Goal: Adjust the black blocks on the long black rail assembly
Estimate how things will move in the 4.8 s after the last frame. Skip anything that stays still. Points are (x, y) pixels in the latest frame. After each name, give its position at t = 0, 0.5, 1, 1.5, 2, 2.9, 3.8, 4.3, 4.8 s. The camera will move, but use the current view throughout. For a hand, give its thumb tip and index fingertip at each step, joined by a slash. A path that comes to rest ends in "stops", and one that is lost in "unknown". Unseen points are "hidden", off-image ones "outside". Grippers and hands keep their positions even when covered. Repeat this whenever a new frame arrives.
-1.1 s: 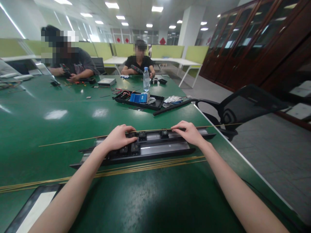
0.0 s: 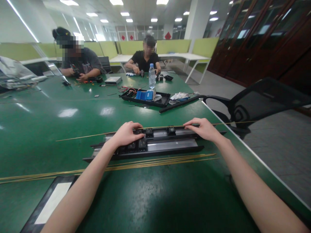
right hand: (187, 126)/(184, 127) (189, 126)/(186, 127) (193, 126)/(191, 127) (196, 126)/(195, 127) (201, 125)/(199, 126) (214, 124)/(206, 124) (176, 125)/(172, 124) (175, 125)/(175, 131) (176, 126)/(174, 130)

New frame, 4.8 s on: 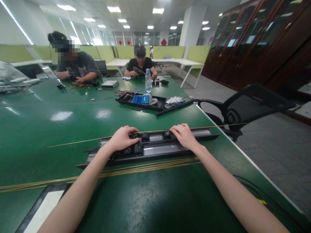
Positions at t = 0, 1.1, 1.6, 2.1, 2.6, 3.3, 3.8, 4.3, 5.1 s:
right hand: (171, 129)/(170, 134) (172, 129)/(173, 133) (175, 127)/(175, 127) (176, 122)/(180, 127) (176, 125)/(181, 127) (175, 121)/(175, 123) (178, 132)/(176, 131) (178, 130)/(173, 130) (172, 129)/(174, 128)

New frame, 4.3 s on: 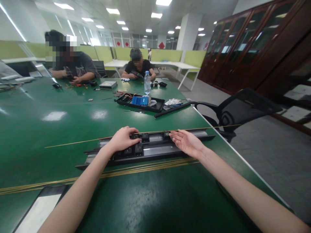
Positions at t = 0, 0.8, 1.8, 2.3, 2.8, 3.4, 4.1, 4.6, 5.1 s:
right hand: (177, 131)/(173, 131) (171, 130)/(173, 129) (175, 130)/(176, 129) (183, 130)/(183, 128) (192, 129)/(193, 127) (206, 128)/(206, 126) (214, 127)/(211, 128) (195, 130)/(194, 130) (172, 132)/(170, 131)

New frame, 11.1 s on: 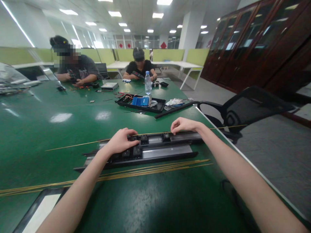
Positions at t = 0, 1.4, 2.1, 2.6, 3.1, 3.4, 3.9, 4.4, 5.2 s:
right hand: (172, 133)/(173, 133) (192, 132)/(192, 132) (207, 131)/(207, 131) (214, 128)/(214, 130) (208, 125)/(209, 127) (192, 125)/(192, 125) (174, 134)/(173, 133) (168, 133)/(168, 133) (169, 132)/(168, 134)

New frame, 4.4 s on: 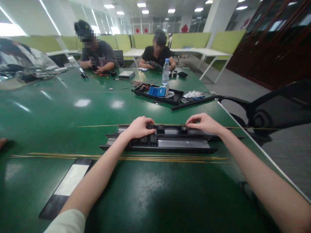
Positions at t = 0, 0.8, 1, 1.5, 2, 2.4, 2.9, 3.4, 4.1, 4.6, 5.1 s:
right hand: (187, 125)/(186, 126) (188, 125)/(186, 126) (188, 125)/(186, 126) (187, 125)/(186, 126) (188, 126)/(187, 126) (189, 125)/(188, 126) (190, 126)/(189, 126) (191, 126)/(190, 126) (192, 126)/(192, 127) (194, 126)/(193, 127) (197, 126)/(196, 127)

